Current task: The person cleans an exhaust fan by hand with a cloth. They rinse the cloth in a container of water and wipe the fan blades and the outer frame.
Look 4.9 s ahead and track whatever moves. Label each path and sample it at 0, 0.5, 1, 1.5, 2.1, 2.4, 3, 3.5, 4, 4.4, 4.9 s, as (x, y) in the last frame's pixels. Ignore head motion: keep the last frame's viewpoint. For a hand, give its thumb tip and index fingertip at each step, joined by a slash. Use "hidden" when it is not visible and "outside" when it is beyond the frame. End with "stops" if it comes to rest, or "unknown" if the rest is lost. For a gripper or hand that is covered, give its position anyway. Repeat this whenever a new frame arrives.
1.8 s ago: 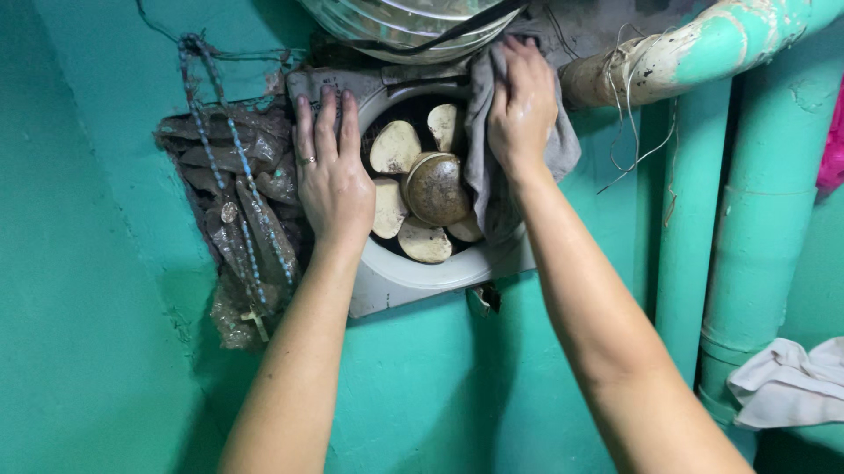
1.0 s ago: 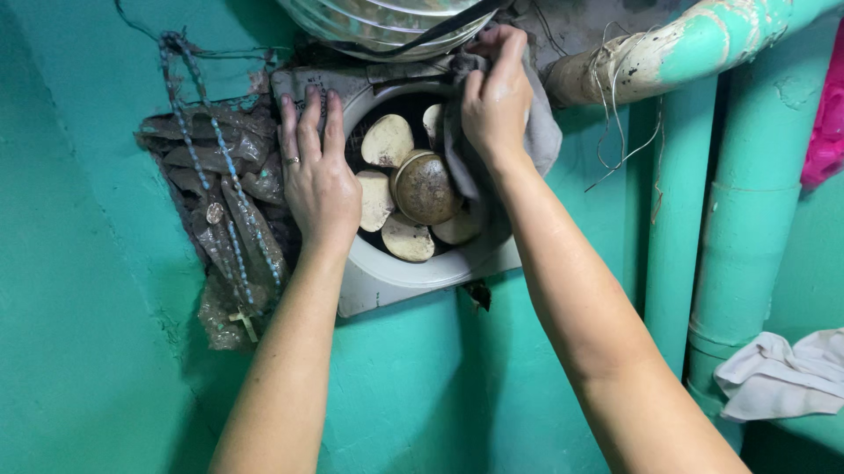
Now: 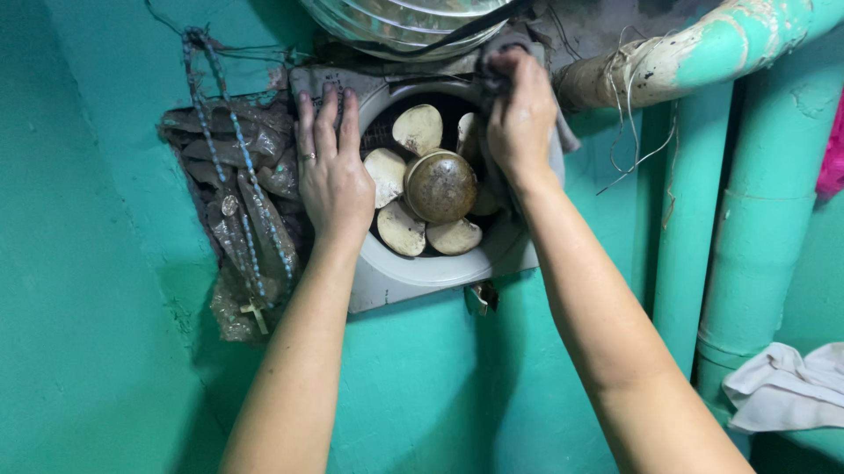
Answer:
grey cleaning cloth: (514, 132) (517, 163) (523, 180) (527, 168) (522, 145) (535, 147) (545, 129) (507, 164) (504, 153) (469, 185) (479, 174)
left hand: (341, 156)/(348, 93) (342, 151)/(351, 88) (359, 119)/(334, 72) (369, 103)/(343, 77) (370, 104)/(345, 77) (369, 104)/(346, 73) stops
right hand: (510, 97)/(503, 63) (525, 106)/(515, 74) (536, 123)/(521, 94) (540, 108)/(531, 73) (533, 61)/(530, 31) (547, 71)/(541, 40) (544, 51)/(534, 23) (485, 109)/(474, 59) (440, 98)/(424, 64) (462, 97)/(446, 60) (486, 98)/(476, 58)

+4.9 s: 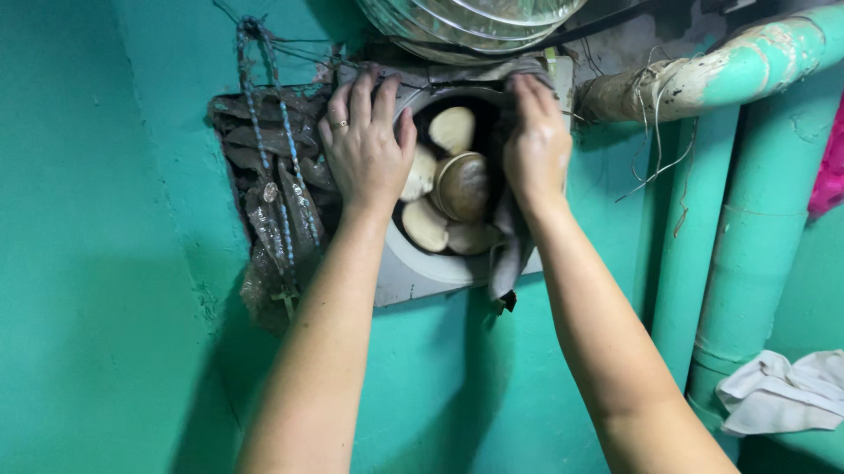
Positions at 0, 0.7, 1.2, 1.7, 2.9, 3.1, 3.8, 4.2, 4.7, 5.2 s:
grey cleaning cloth: (512, 184) (540, 182) (554, 191) (560, 206) (520, 184) (419, 208) (395, 201) (396, 202) (395, 200) (410, 217)
left hand: (407, 111)/(393, 77) (405, 114)/(390, 78) (406, 114)/(391, 78) (405, 116)/(389, 80) (377, 119)/(345, 85) (385, 137)/(342, 93) (301, 111)/(317, 70) (276, 104)/(317, 74) (318, 122)/(328, 103) (361, 140)/(344, 119)
right hand: (524, 112)/(519, 73) (535, 108)/(520, 78) (549, 118)/(531, 90) (567, 134)/(550, 108) (481, 152)/(469, 122) (394, 141)/(382, 100) (360, 127)/(348, 76) (347, 127)/(336, 84) (348, 141)/(341, 116) (384, 154)/(387, 107)

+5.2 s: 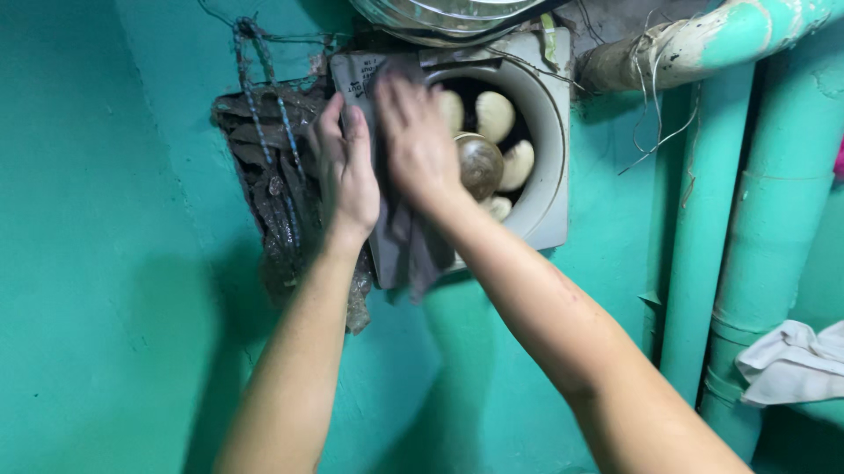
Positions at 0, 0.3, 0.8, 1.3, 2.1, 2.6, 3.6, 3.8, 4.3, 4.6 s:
grey cleaning cloth: (409, 191) (420, 189) (410, 197) (415, 188) (417, 209) (414, 193) (420, 172) (438, 161) (439, 170) (444, 169)
left hand: (350, 117)/(337, 96) (350, 94)/(341, 75) (344, 81)/(364, 123) (300, 86)/(357, 68) (296, 85)/(328, 79) (281, 64)/(333, 72) (391, 127)/(351, 79) (381, 124)/(350, 69) (378, 128)/(345, 73) (380, 132)/(346, 75)
right hand: (379, 130)/(378, 81) (368, 137)/(377, 95) (389, 139)/(394, 98) (385, 139)/(384, 95) (374, 183)/(355, 144) (370, 144)/(352, 107) (456, 85)/(482, 54) (460, 101)/(476, 60) (455, 114)/(442, 76) (475, 106)/(484, 61)

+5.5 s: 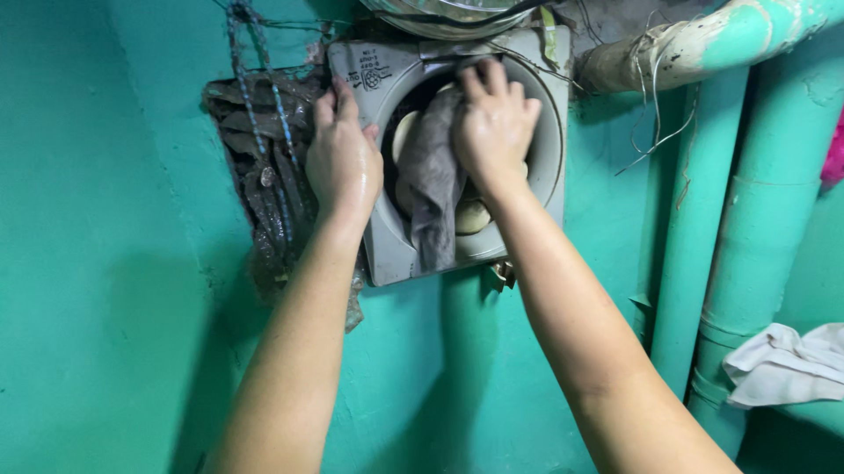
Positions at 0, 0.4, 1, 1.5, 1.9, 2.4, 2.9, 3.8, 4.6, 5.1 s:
grey cleaning cloth: (433, 169) (432, 176) (432, 179) (438, 203) (526, 376) outside outside outside outside outside
left hand: (373, 129)/(338, 77) (374, 130)/(340, 77) (378, 132)/(345, 81) (374, 133)/(347, 86) (507, 328)/(507, 324) outside outside outside outside outside
right hand: (474, 106)/(465, 70) (449, 102)/(445, 70) (442, 106)/(450, 65) (437, 168)/(415, 126) (535, 330)/(519, 283) outside/(580, 460) outside outside outside outside/(523, 470)

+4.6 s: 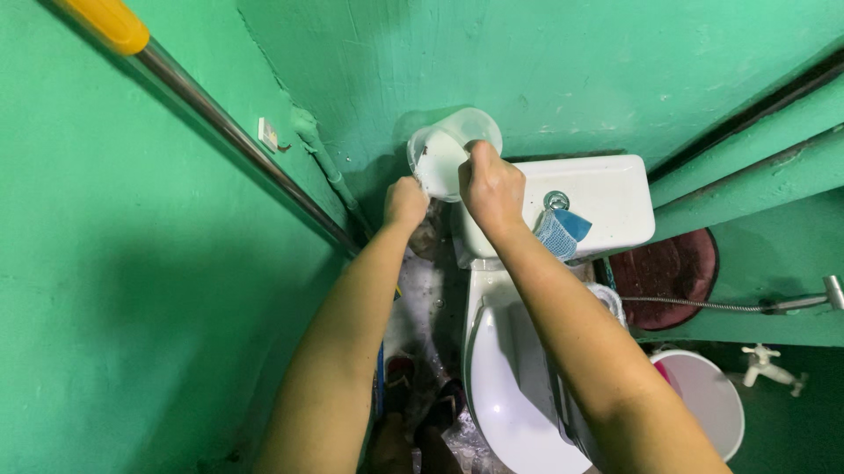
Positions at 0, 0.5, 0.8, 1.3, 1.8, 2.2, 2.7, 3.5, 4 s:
grey cleaning cloth: (425, 230) (424, 218) (421, 207) (402, 205) (419, 179) (427, 181) (419, 176) (414, 177) (417, 187)
clear plastic water container: (451, 155) (492, 149) (603, 172) (610, 183) stops
left hand: (425, 187)/(424, 186) (441, 189)/(431, 174) (430, 173)/(424, 173) (405, 149)/(406, 164) (408, 158)/(372, 135) (436, 159)/(418, 165) (418, 154)/(409, 117) (412, 144)/(414, 165) (407, 148)/(415, 162)
right hand: (473, 159)/(473, 151) (523, 163)/(542, 152) (609, 195)/(632, 195) (566, 198)/(612, 190) (443, 163)/(423, 158) (437, 153)/(418, 157) (411, 179)/(395, 173) (401, 195)/(413, 177) (407, 215)/(417, 167)

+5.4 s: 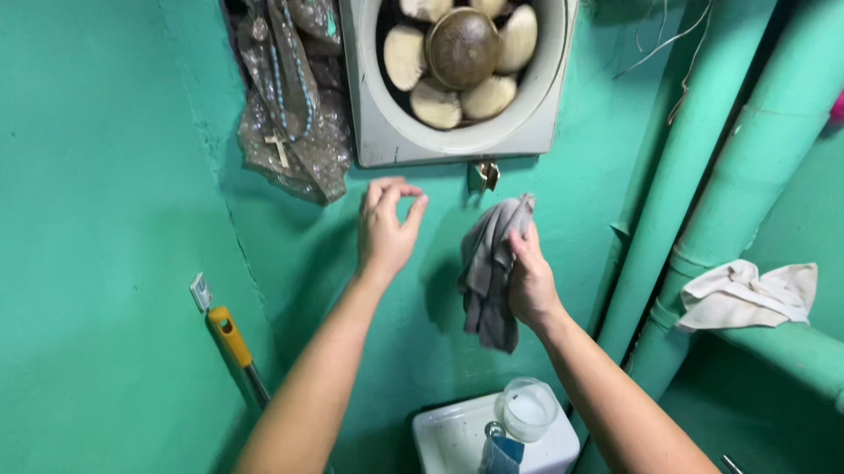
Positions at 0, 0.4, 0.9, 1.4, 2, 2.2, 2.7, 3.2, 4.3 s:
grey cleaning cloth: (493, 270) (495, 182) (387, 191) (451, 186) (494, 167) (521, 110) (506, 129) (432, 179) (382, 181)
left hand: (423, 200)/(414, 194) (383, 114)/(390, 92) (360, 121)/(357, 81) (355, 120)/(356, 86) (365, 114)/(348, 85) (364, 114)/(351, 85) (365, 114)/(361, 90) (365, 116)/(364, 91) (344, 120)/(353, 83)
right hand: (517, 233)/(508, 207) (471, 154)/(495, 131) (378, 181)/(390, 141) (422, 155)/(437, 139) (489, 152)/(488, 121) (507, 110)/(508, 70) (487, 109)/(499, 89) (412, 152)/(427, 144) (375, 163)/(382, 137)

